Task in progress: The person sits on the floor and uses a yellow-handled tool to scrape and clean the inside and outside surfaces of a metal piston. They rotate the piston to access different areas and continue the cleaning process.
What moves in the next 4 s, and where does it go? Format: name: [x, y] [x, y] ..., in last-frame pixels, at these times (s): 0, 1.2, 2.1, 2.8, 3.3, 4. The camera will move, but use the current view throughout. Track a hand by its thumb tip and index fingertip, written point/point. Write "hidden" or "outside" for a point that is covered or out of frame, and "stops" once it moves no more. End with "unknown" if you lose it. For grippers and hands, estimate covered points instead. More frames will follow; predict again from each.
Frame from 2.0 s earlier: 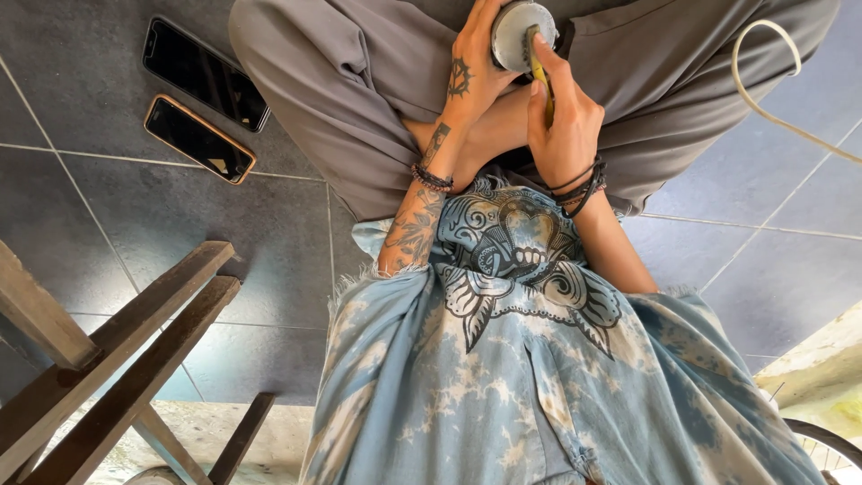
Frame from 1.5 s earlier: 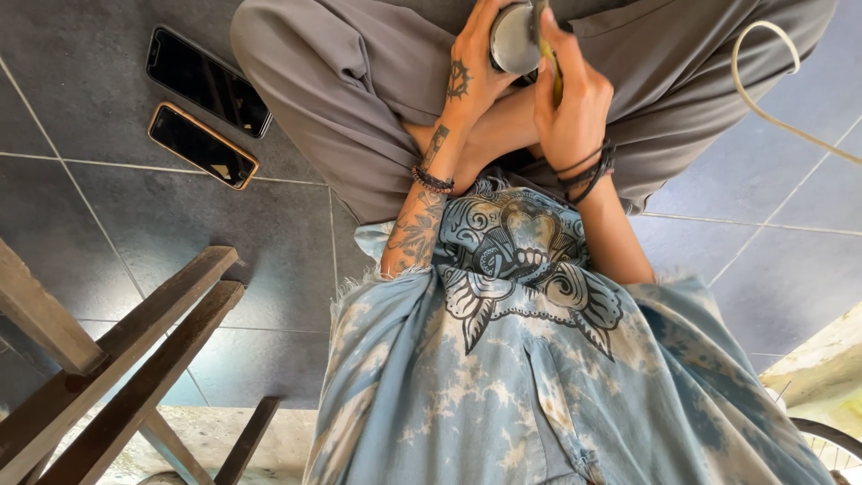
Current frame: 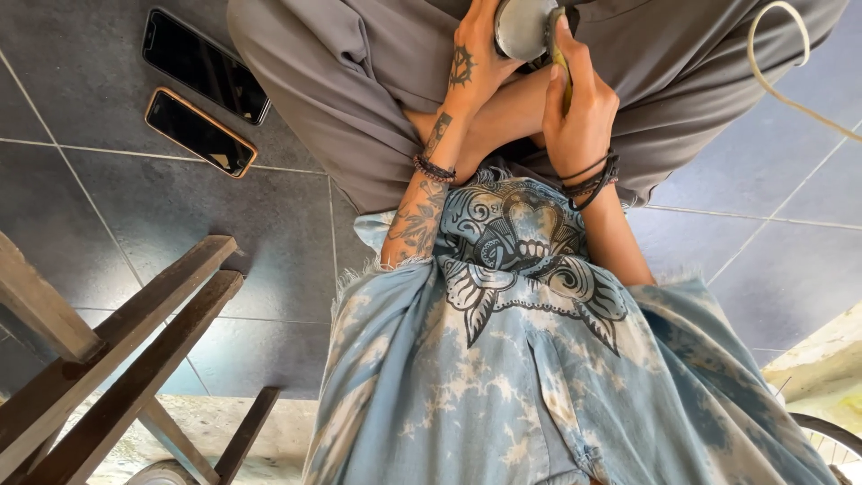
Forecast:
yellow-handled wire brush: [560, 61] [568, 16] [568, 36] [570, 56] [565, 28] [557, 44]
right hand: [564, 62]/[559, 22] [574, 19]/outside [575, 39]/[563, 12] [576, 59]/[566, 26] [551, 50]/[542, 9] [539, 65]/[532, 26]

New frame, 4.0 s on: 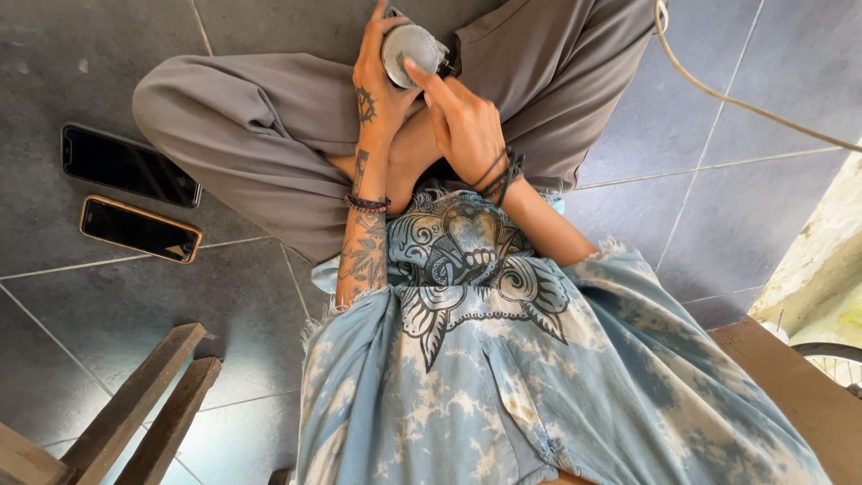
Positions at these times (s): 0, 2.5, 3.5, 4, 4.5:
silver metal piston: [408, 55] [434, 53] [426, 57] stops
yellow-handled wire brush: [439, 70] hidden [461, 67] hidden hidden

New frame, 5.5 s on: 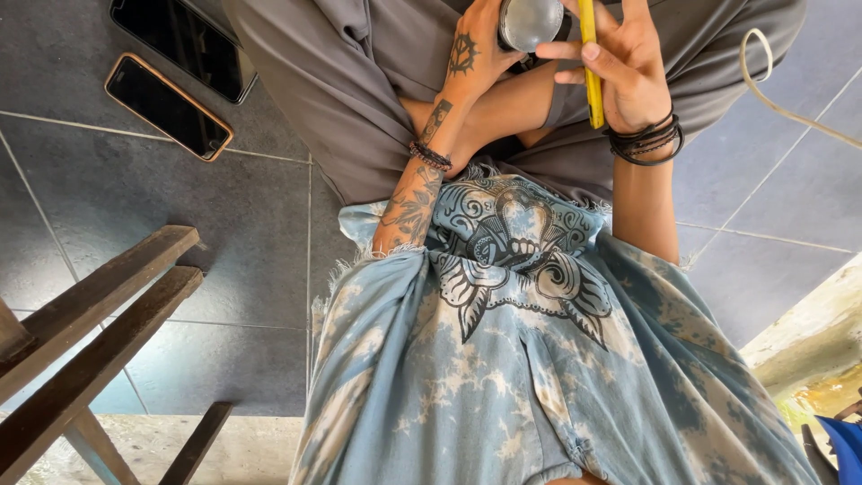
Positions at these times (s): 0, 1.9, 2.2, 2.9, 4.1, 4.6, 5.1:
silver metal piston: [531, 23] [527, 18] [526, 19] [532, 19] [527, 18] [524, 18] [525, 4]
yellow-handled wire brush: [590, 47] [568, 20] [570, 24] [574, 35] hidden [571, 21] [574, 11]
right hand: [581, 44]/outside [516, 49]/[557, 27] unknown

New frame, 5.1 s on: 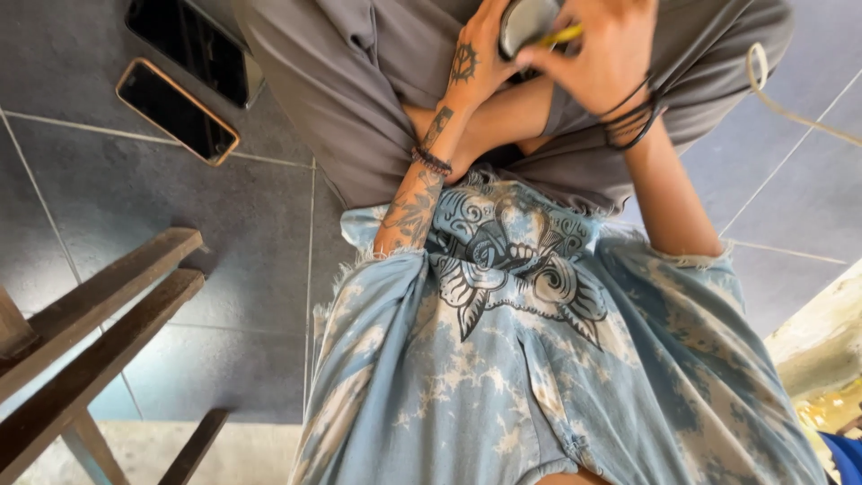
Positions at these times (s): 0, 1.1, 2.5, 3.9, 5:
silver metal piston: [527, 26] [520, 34] [527, 156] [513, 172] [508, 162]
yellow-handled wire brush: [572, 32] [598, 33] [627, 143] [599, 165] [616, 155]
left hand: [541, 54]/outside [535, 52]/[528, 4] [552, 151]/[551, 112] [539, 173]/[540, 136] [509, 138]/[529, 90]
right hand: [509, 69]/[560, 40] [508, 57]/[560, 38] [571, 176]/[589, 143] [523, 203]/[554, 183] [560, 191]/[585, 162]

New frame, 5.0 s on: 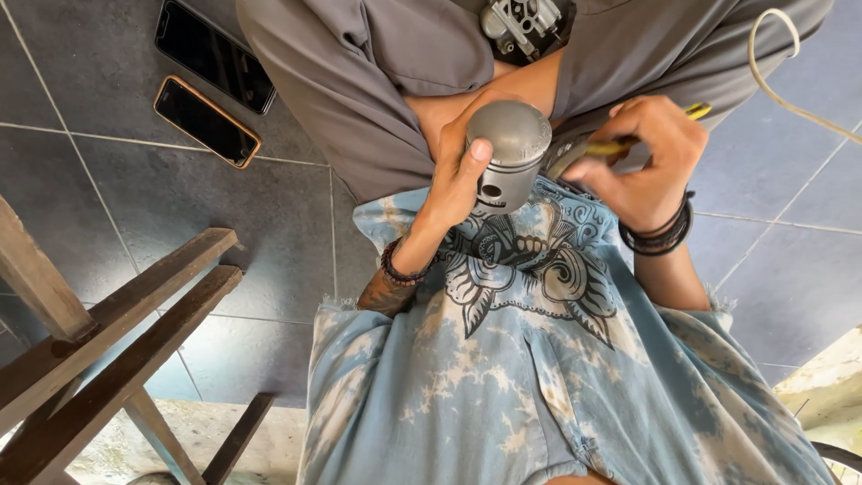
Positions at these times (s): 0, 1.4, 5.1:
silver metal piston: [505, 155] [507, 145] [593, 103]
yellow-handled wire brush: [624, 141] [594, 158] [638, 109]
left hand: [503, 131]/[526, 78] [485, 142]/[526, 97] unknown
right hand: [561, 183]/[592, 149] [539, 206]/[569, 158] [591, 141]/[608, 77]

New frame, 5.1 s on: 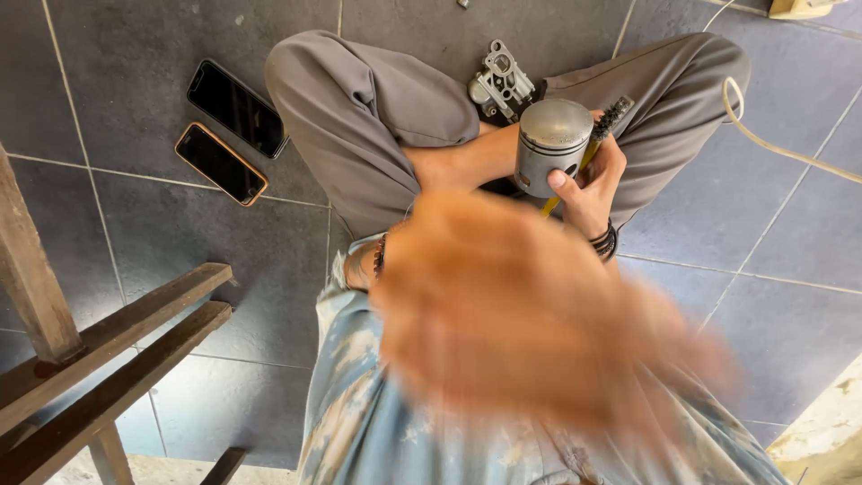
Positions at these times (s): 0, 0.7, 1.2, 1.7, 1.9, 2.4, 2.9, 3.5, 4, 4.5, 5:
silver metal piston: [552, 145] [486, 154] [470, 173] [482, 175] [490, 175] [481, 173] [477, 171] [474, 176] [466, 169] [469, 164] [461, 170]
yellow-handled wire brush: [589, 151] [582, 158] [540, 192] [593, 160] [583, 186] [584, 175] [576, 178] [581, 178] [592, 158] [569, 183] [582, 165]
right hand: [551, 175]/[564, 127] [604, 170]/[560, 162] [534, 196]/[529, 185] [546, 218]/[565, 184] [545, 246]/[561, 204] [543, 231]/[560, 195] [518, 247]/[543, 195] [511, 258]/[538, 192] [514, 231]/[545, 174] [483, 258]/[525, 197] [497, 232]/[540, 177]

